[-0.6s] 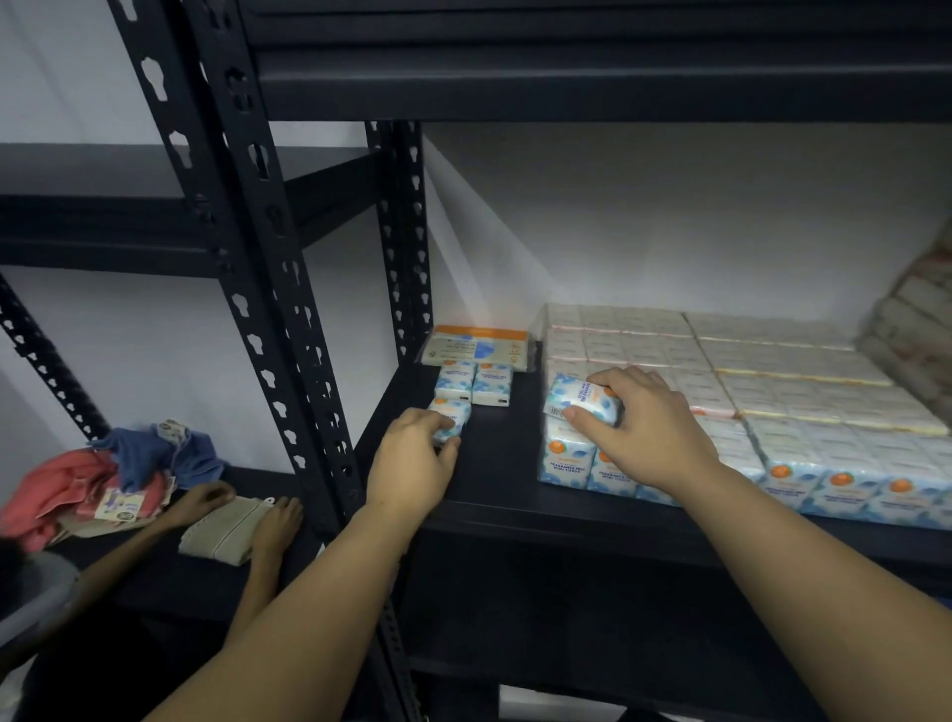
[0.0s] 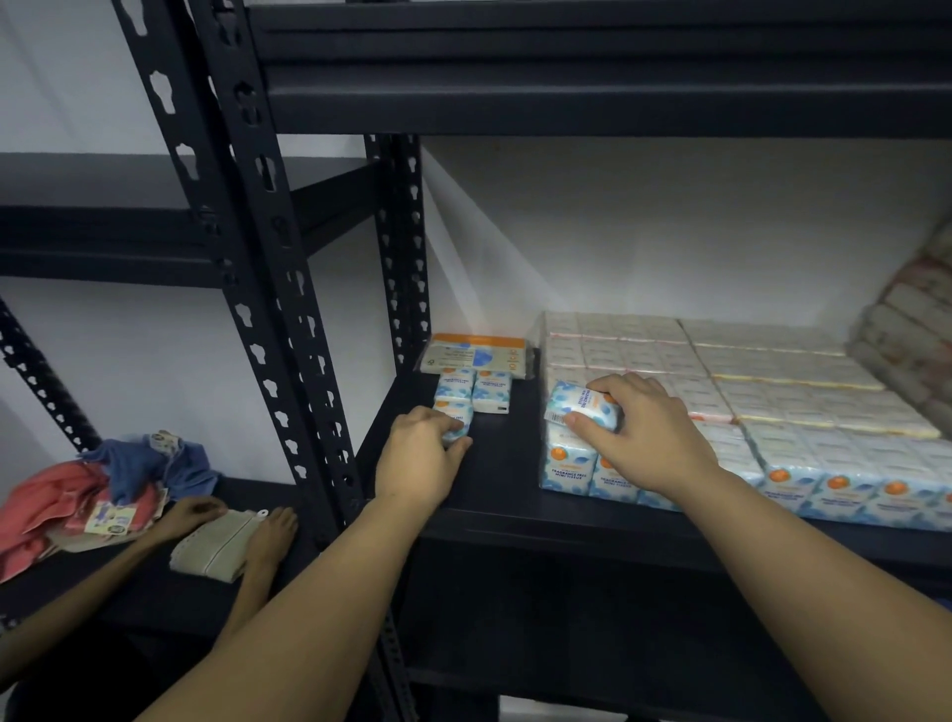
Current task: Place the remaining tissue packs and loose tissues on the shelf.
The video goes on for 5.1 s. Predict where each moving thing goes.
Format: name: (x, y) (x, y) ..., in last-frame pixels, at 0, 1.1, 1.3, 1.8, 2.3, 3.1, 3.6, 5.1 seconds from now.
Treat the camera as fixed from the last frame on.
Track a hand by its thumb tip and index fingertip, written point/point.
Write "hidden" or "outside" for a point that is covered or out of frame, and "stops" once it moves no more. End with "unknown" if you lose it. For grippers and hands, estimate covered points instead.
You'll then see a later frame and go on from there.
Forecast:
small blue-and-white tissue pack: (582, 406) (572, 406) (545, 423) (485, 463) (485, 468) (482, 447) (483, 430) (489, 425)
left hand: (463, 434)/(453, 417) (480, 404)/(476, 385) (509, 408)/(513, 381) (472, 461)/(459, 454) (467, 465)/(448, 448) (460, 508)/(446, 470) (461, 509)/(445, 469) (670, 479)/(638, 398)
right hand: (573, 411)/(586, 394) (559, 432)/(567, 388) (540, 454)/(525, 395) (535, 423)/(545, 394) (512, 447)/(522, 415) (482, 459)/(490, 432) (485, 437)/(487, 413) (726, 443)/(726, 410)

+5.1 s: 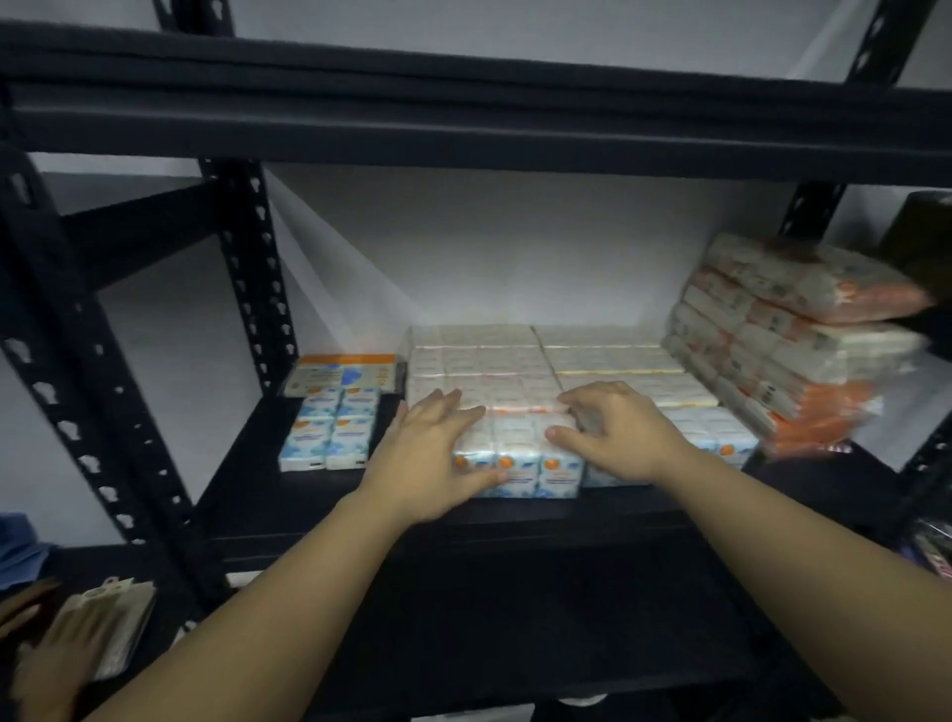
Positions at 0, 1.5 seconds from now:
left hand: (508, 468)/(483, 399) (542, 461)/(500, 397)
right hand: (549, 430)/(559, 402) (612, 467)/(610, 391)

